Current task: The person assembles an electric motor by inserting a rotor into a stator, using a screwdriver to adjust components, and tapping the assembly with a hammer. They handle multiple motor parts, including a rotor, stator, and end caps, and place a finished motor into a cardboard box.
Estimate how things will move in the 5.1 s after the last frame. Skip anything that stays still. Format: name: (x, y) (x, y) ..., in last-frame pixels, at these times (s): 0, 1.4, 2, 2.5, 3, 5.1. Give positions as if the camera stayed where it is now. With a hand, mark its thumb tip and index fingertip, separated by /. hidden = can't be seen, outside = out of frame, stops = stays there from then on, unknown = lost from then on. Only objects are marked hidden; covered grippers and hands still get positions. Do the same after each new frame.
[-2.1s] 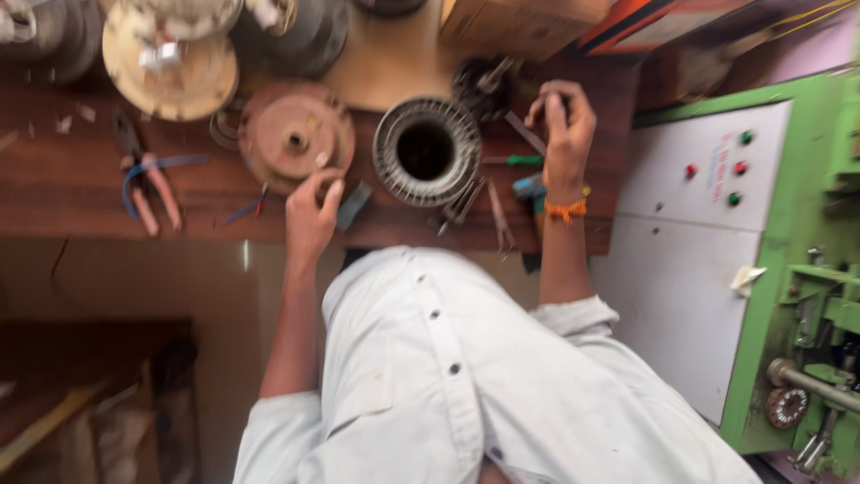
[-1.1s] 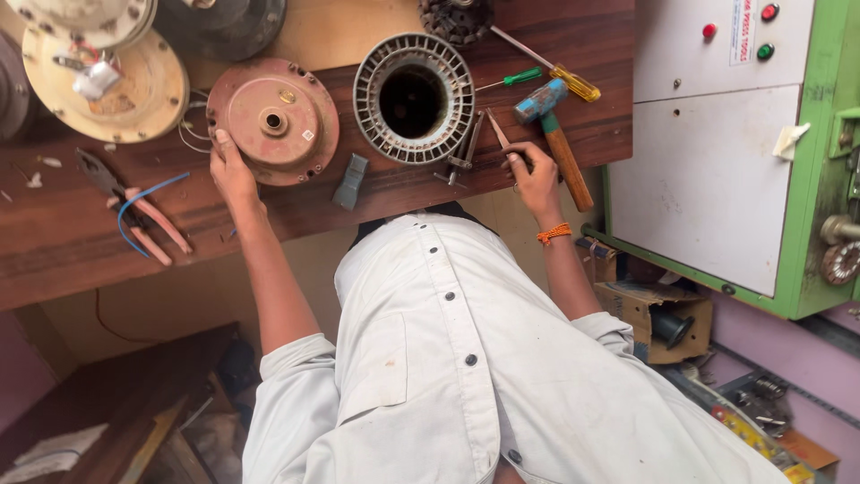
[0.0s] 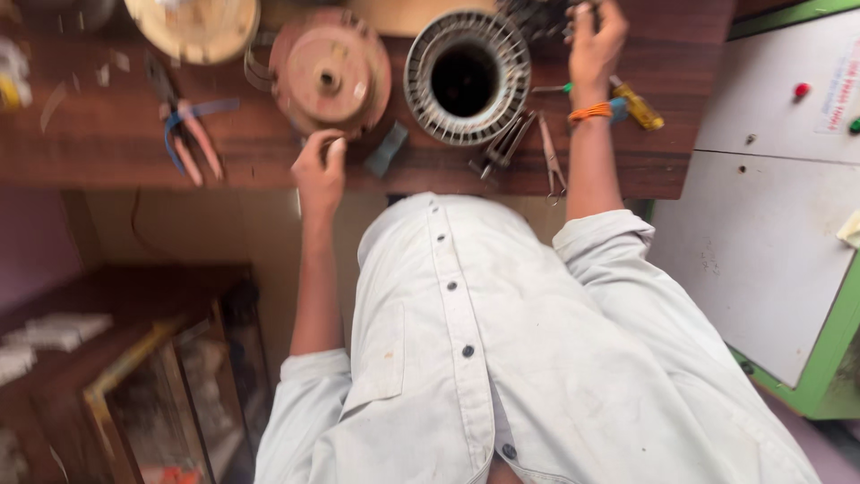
reddish-pink round motor end cap: (329, 77) (329, 77) (329, 77) (329, 77) (329, 77) outside
small grey-blue block: (386, 149) (214, 149) (229, 101) (208, 107) (133, 75) hidden
pink-handled pliers: (181, 121) (181, 121) (163, 110) (159, 113) (87, 87) (91, 88)
curved blue wire: (181, 116) (181, 116) (175, 113) (171, 96) (59, 61) (52, 85)
metal bearing puller: (503, 147) (503, 147) (503, 147) (516, 146) (348, 162) hidden
left hand: (338, 138)/(337, 129) (223, 137)/(201, 122) (244, 99)/(190, 67) (222, 97)/(168, 89) (149, 58)/(91, 59) outside
right hand: outside (540, 159)/(535, 154) (537, 164)/(535, 158) (500, 143)/(537, 109) (351, 179)/(354, 141) (576, 144)/(569, 135)

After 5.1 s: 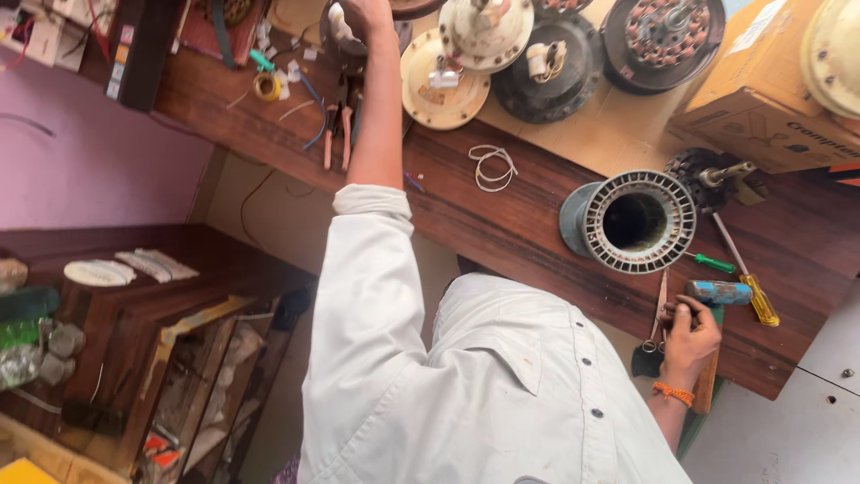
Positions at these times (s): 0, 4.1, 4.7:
reddish-pink round motor end cap: (410, 5) (401, 27) (407, 12)
left hand: outside (358, 5)/outside (306, 26)/(284, 20)
right hand: (682, 307)/(678, 297) (636, 404)/(634, 398) (606, 369)/(603, 362)

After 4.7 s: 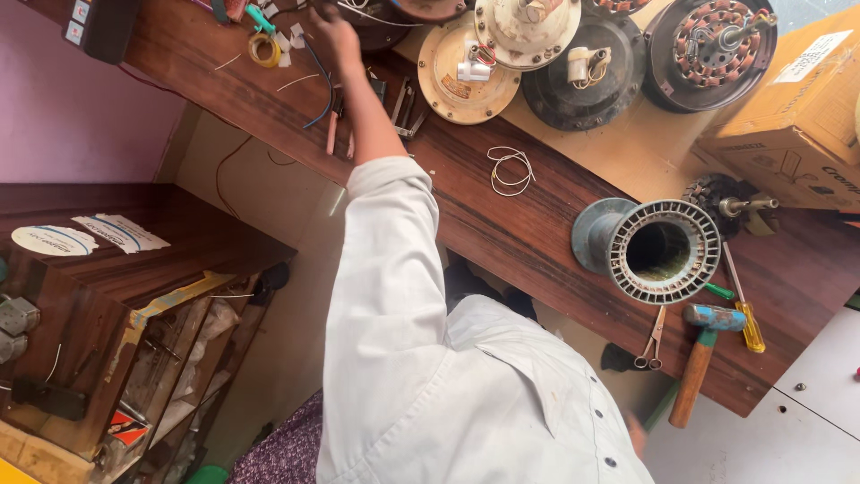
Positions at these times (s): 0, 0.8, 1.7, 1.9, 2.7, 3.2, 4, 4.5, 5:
grey cylindrical housing with slotted rim: (656, 250) (656, 250) (656, 250) (656, 250) (656, 250) (656, 250) (656, 250) (642, 250) (765, 347)
steel scissors: (653, 340) (653, 340) (653, 340) (653, 340) (661, 328) (650, 317) (428, 157) stops
yellow-handled screwdriver: (742, 301) (742, 301) (729, 296) (731, 354) (544, 265) (350, 130) (359, 124) stops
small green screwdriver: (718, 290) (718, 290) (718, 290) (724, 298) (555, 228) (348, 99) (336, 97) stops
blue-headed hammer with wooden handle: (701, 356) (701, 356) (701, 356) (701, 356) (701, 356) (701, 356) (701, 356) (694, 345) (684, 364)
left hand: outside (552, 230)/(561, 223) (664, 313)/(665, 302) (695, 291)/(721, 283) (542, 236)/(546, 222) (365, 89)/(336, 88) (360, 109)/(359, 105) (541, 192)/(549, 170) (671, 285)/(687, 259)
right hand: (592, 378)/(589, 370) (627, 392)/(626, 382) (713, 332)/(735, 309) (712, 382)/(729, 362) (664, 332)/(674, 313) (641, 323)/(658, 313) (526, 290)/(522, 273) (679, 349)/(721, 347) (666, 369)/(686, 375)

